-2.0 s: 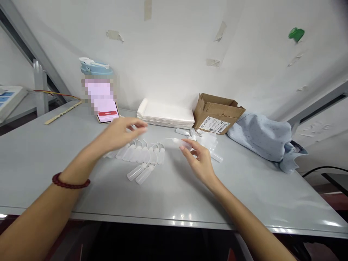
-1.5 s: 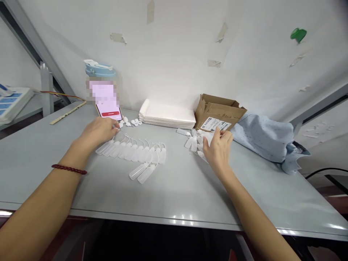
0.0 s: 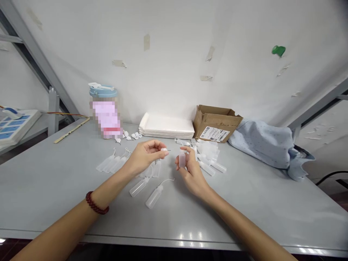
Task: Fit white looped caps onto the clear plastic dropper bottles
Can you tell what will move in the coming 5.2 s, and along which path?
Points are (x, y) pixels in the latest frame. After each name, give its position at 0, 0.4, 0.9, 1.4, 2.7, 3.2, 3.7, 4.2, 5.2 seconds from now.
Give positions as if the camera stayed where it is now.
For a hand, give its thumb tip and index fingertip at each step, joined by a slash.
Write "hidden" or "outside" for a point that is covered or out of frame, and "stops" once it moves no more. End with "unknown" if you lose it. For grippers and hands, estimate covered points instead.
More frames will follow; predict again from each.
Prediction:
clear plastic dropper bottle: (182, 159) (179, 160) (177, 163) (177, 166) (179, 168) (179, 170) (181, 168) (179, 160) (181, 161)
white dropper cap: (164, 151) (170, 154) (171, 155) (171, 158) (173, 164) (173, 167) (173, 166) (170, 160) (172, 161)
left hand: (168, 152)/(165, 149) (171, 151)/(170, 150) (173, 154)/(171, 153) (174, 156)/(172, 155) (175, 161)/(175, 162) (175, 164)/(173, 172) (175, 163)/(174, 167) (174, 158)/(169, 171) (176, 162)/(173, 171)
right hand: (182, 169)/(179, 150) (176, 166)/(173, 154) (174, 166)/(174, 159) (174, 168)/(174, 163) (173, 168)/(179, 161) (173, 171)/(178, 163) (176, 167)/(180, 161) (179, 162)/(179, 159) (183, 159)/(184, 161)

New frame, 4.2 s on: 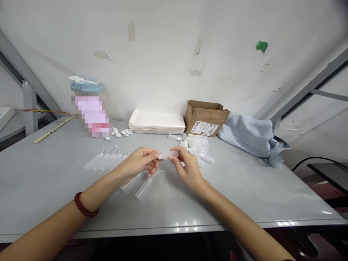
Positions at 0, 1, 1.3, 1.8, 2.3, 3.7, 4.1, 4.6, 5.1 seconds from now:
clear plastic dropper bottle: (170, 154) (171, 155) (171, 156) (196, 138) hidden hidden hidden hidden hidden
white dropper cap: (160, 155) (162, 156) (163, 156) (188, 136) hidden hidden hidden hidden hidden
clear plastic dropper bottle: (143, 189) (143, 189) (143, 189) (143, 189) (143, 189) (171, 162) (167, 160) (166, 162) (168, 163)
white dropper cap: hidden hidden hidden hidden hidden (157, 155) (159, 156) (160, 156) (163, 160)
left hand: (164, 152)/(160, 165) (166, 156)/(163, 165) (164, 160)/(164, 163) (121, 139)/(122, 138) (113, 138)/(110, 137) (158, 156)/(162, 154) (162, 156)/(165, 155) (162, 156)/(164, 156) (164, 161)/(164, 160)
right hand: (169, 156)/(169, 153) (172, 153)/(174, 155) (172, 153)/(175, 157) (194, 138)/(196, 138) (183, 154)/(181, 151) (173, 172)/(164, 154) (166, 164)/(163, 154) (167, 165)/(162, 160) (165, 165)/(167, 158)

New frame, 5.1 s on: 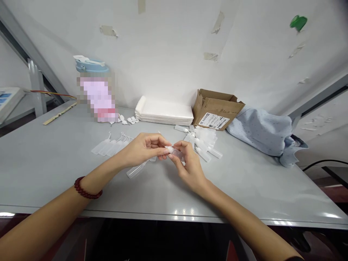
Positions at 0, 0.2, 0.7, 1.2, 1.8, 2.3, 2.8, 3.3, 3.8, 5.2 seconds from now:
clear plastic dropper bottle: (176, 153) (178, 150) (177, 153) (177, 155) (175, 153) (177, 155) (179, 158) (192, 139) hidden hidden
white dropper cap: (170, 149) (170, 149) (170, 150) (169, 153) (168, 150) (169, 153) (170, 155) (186, 133) hidden hidden
left hand: (171, 151)/(172, 150) (172, 151)/(174, 150) (172, 148)/(164, 158) (172, 156)/(172, 158) (170, 146)/(162, 159) (171, 150)/(164, 164) (172, 155)/(166, 163) (148, 129)/(149, 128) (128, 125)/(129, 122) (127, 126)/(132, 124)
right hand: (172, 155)/(174, 148) (172, 151)/(175, 146) (173, 156)/(172, 150) (173, 153)/(177, 150) (171, 156)/(173, 145) (172, 151)/(172, 148) (174, 151)/(177, 158) (188, 137)/(186, 133) (200, 137)/(203, 129) (169, 168)/(172, 172)

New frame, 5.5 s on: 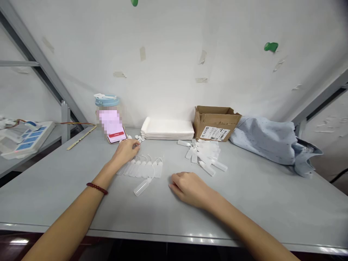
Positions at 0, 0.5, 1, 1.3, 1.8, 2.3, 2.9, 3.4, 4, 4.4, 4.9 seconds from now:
clear plastic dropper bottle: (142, 187) (142, 187) (142, 187) (142, 187) (141, 188) (138, 190) (154, 189) (156, 199) (172, 169) stops
white dropper cap: hidden (139, 147) (141, 139) (141, 138) (141, 139) (141, 138) (141, 139) (143, 140) (165, 155) (168, 154) (168, 154)
left hand: (138, 146)/(140, 145) (138, 147)/(140, 148) (141, 140)/(144, 129) (141, 139)/(144, 131) (141, 140)/(145, 135) (141, 139)/(145, 135) (142, 140)/(145, 136) (145, 142)/(148, 137) (166, 154)/(169, 153) (169, 154)/(171, 152) (168, 154)/(168, 149)
right hand: (173, 184)/(177, 188) (169, 183)/(175, 187) (137, 192)/(146, 177) (133, 195)/(148, 184) (136, 194)/(149, 187) (131, 196)/(146, 187) (150, 199)/(157, 185) (157, 210)/(158, 190) (172, 178)/(172, 160) stops

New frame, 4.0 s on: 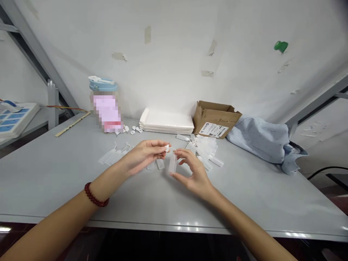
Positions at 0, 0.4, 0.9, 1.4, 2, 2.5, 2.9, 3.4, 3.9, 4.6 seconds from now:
clear plastic dropper bottle: (173, 163) (174, 162) (173, 161) (173, 163) (173, 161) (176, 164) (175, 165) (172, 170) (176, 166) (180, 162)
white dropper cap: (167, 148) (170, 147) (169, 147) (171, 151) (171, 151) (175, 153) (174, 153) (172, 160) (171, 160) (174, 160)
left hand: (167, 147)/(171, 147) (170, 147)/(173, 146) (169, 148)/(170, 142) (171, 150)/(171, 148) (172, 151)/(172, 149) (173, 153)/(173, 149) (174, 152)/(177, 151) (172, 159)/(175, 153) (172, 157)/(173, 156) (174, 160)/(176, 162)
right hand: (172, 172)/(174, 154) (173, 172)/(173, 153) (173, 171)/(172, 152) (173, 171)/(170, 155) (176, 169)/(167, 169) (175, 171)/(181, 167) (176, 172)/(179, 163) (171, 178)/(177, 166) (175, 169)/(173, 161) (179, 160)/(177, 166)

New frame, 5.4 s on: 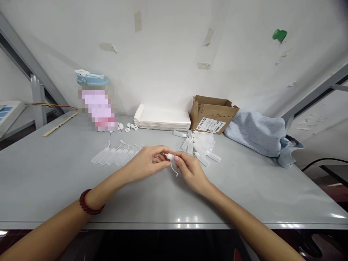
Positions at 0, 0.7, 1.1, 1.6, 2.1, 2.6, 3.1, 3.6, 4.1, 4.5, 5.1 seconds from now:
clear plastic dropper bottle: (177, 159) (176, 160) (178, 163) (176, 162) (176, 162) (177, 159) (179, 156) (178, 157) (179, 157) (182, 158) (203, 139)
white dropper cap: (170, 157) (170, 158) (172, 162) (168, 160) (168, 160) (170, 161) (169, 158) (169, 158) (170, 160) (174, 159) (194, 136)
left hand: (172, 163)/(175, 155) (174, 157)/(170, 161) (174, 162)/(175, 162) (172, 163)/(171, 162) (171, 163)/(168, 167) (175, 164)/(168, 172) (173, 161)/(169, 171) (170, 161)/(166, 167) (173, 162)/(169, 169) (170, 163)/(172, 163) (129, 130)/(131, 130)
right hand: (175, 157)/(169, 160) (174, 162)/(171, 158) (176, 156)/(175, 157) (174, 163)/(172, 155) (173, 163)/(171, 157) (178, 154)/(178, 148) (178, 158)/(176, 154) (177, 152)/(183, 164) (178, 156)/(179, 155) (179, 153)/(184, 157) (200, 139)/(199, 133)

